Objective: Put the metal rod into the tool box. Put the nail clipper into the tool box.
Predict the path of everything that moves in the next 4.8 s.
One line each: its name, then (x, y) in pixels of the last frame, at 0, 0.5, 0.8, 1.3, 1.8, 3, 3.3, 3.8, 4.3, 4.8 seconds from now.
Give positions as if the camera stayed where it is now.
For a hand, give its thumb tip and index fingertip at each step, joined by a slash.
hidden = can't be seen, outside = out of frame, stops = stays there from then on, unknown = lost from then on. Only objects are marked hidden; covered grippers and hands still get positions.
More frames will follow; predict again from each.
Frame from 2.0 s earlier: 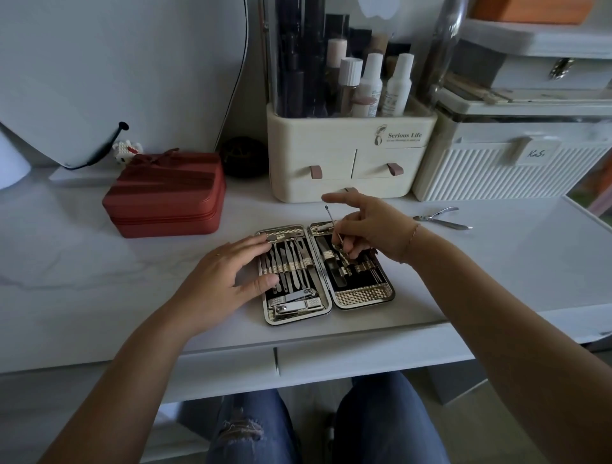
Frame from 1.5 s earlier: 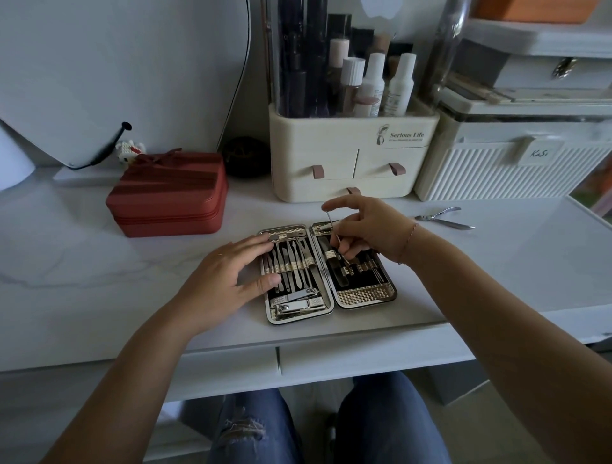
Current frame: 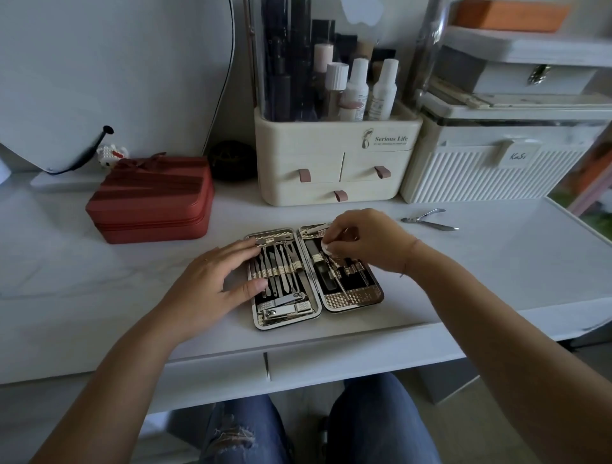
gold manicure tool case: (314, 276) (314, 274) (314, 274) (314, 275) (315, 277) (312, 275) (312, 276) (283, 277) stops
thin metal rod: (338, 280) (305, 290) stops
silver nail nipper: (427, 220) (427, 220) (410, 220) (362, 215) (359, 222) (354, 222) (369, 206) (368, 211) (313, 225) (311, 226)
left hand: (267, 281)/(265, 240) (262, 275)/(266, 241) (272, 255)/(275, 237) (347, 253)/(331, 233) (340, 243)/(332, 242) (337, 240)/(335, 238) (326, 244)/(324, 244) (295, 247)/(293, 249) (309, 246)/(303, 242) (308, 239)/(306, 236)
right hand: (330, 244)/(328, 242) (446, 229)/(443, 223) (432, 228)/(425, 228) (379, 219)/(379, 219) (381, 219)/(379, 219) (368, 200)/(365, 192) (386, 190)/(384, 180) (384, 194)/(383, 185) (332, 210)/(326, 199) (328, 211)/(322, 202)

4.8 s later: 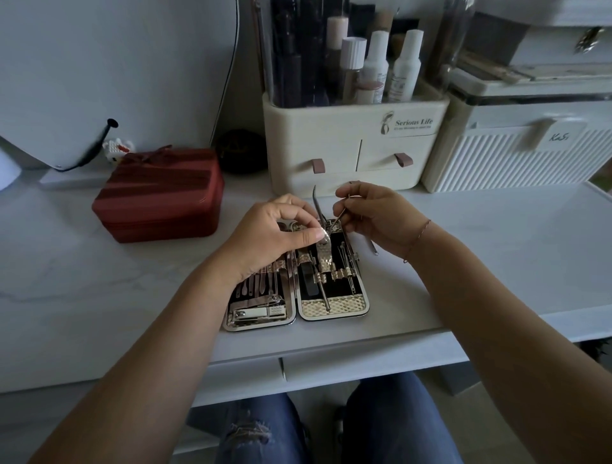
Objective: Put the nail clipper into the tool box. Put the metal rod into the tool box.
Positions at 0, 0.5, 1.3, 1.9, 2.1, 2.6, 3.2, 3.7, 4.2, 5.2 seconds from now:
silver nail nipper: (326, 222) (326, 235) (320, 249) (323, 255) stops
thin metal rod: (371, 245) hidden hidden hidden hidden hidden hidden hidden (369, 234) (369, 228)
left hand: (323, 236)/(321, 233) (324, 233)/(321, 229) (322, 233)/(319, 231) (321, 233)/(317, 231) (324, 233)/(319, 230) (309, 218)/(310, 221) (311, 231)/(309, 228) stops
right hand: (344, 204)/(338, 195) (335, 223)/(317, 221) (325, 226)/(317, 216) (329, 240)/(324, 230) (320, 229)/(317, 233) (324, 239)/(332, 240) (320, 242)/(327, 244) (316, 245)/(328, 243) (367, 232)/(382, 235) (373, 219)/(372, 223)

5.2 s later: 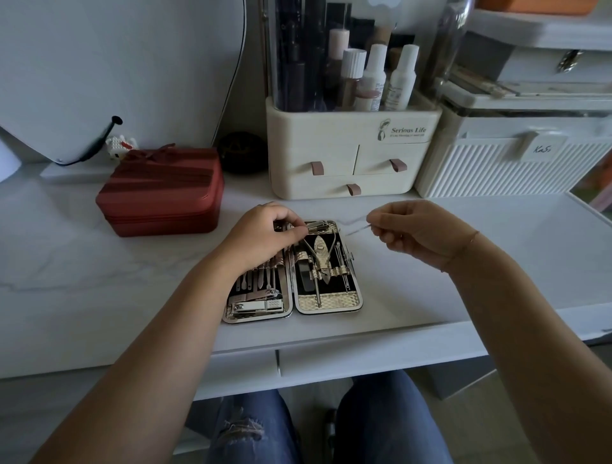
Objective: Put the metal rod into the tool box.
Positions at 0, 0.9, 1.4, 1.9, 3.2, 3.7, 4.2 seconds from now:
thin metal rod: (364, 228) (360, 215) (346, 229) (336, 242) (333, 244) (336, 242) (335, 254)
right hand: (368, 220)/(368, 223) (359, 224)/(349, 216) (342, 230)/(337, 224) (331, 236)/(339, 241) (335, 237)/(339, 247) (335, 235)/(345, 240) (330, 250)/(347, 253)

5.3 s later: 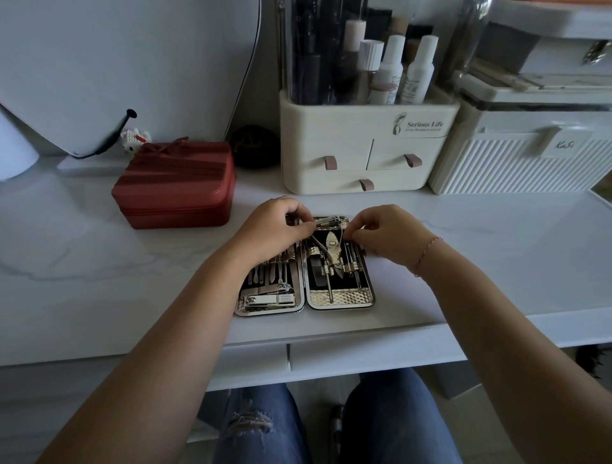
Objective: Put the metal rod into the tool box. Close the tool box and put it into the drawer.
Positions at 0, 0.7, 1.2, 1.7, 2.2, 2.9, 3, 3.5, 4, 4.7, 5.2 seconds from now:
gold manicure tool case: (304, 265) (303, 264) (306, 259) (335, 262) (330, 246) (338, 259) (338, 262) (338, 273) stops
white vanity drawer: (441, 343) (441, 343) (441, 343) (441, 343) (441, 343) (441, 343) (441, 343) (484, 330) (482, 333) (529, 407) outside
left hand: (316, 225)/(313, 223) (238, 227)/(239, 225) (242, 200)/(282, 208) (335, 264)/(351, 237) (329, 235)/(325, 227) (337, 256)/(313, 224) (335, 268)/(312, 234) (331, 362)/(303, 314) (332, 371)/(304, 318) (362, 429)/(346, 420) outside
right hand: (354, 231)/(344, 238) (375, 246)/(367, 235) (378, 245)/(360, 242) (353, 254)/(348, 252) (356, 247)/(348, 243) (361, 265)/(367, 251) (376, 268)/(377, 255) (446, 364)/(427, 352) (458, 366)/(436, 350) (525, 428)/(530, 389) outside

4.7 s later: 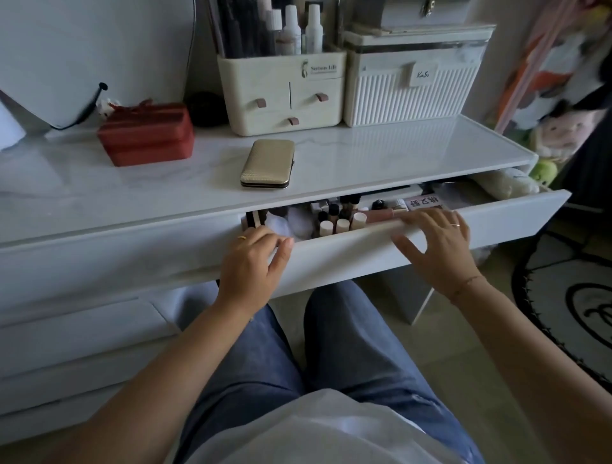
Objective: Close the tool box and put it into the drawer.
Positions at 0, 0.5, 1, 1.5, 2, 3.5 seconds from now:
gold manicure tool case: (268, 163) (268, 163) (271, 162) (334, 160) (414, 201) hidden
white vanity drawer: (411, 241) (438, 276) (433, 287) (433, 287) (433, 287) (421, 243)
left hand: (285, 235)/(280, 246) (314, 251)/(299, 280) (265, 151)/(262, 160) (327, 158)/(322, 134) (374, 199)/(378, 202) (323, 256)/(304, 183)
right hand: (394, 235)/(399, 216) (409, 237)/(429, 256) (290, 146)/(289, 160) (362, 119)/(351, 133) (449, 197)/(439, 204) (381, 237)/(398, 173)

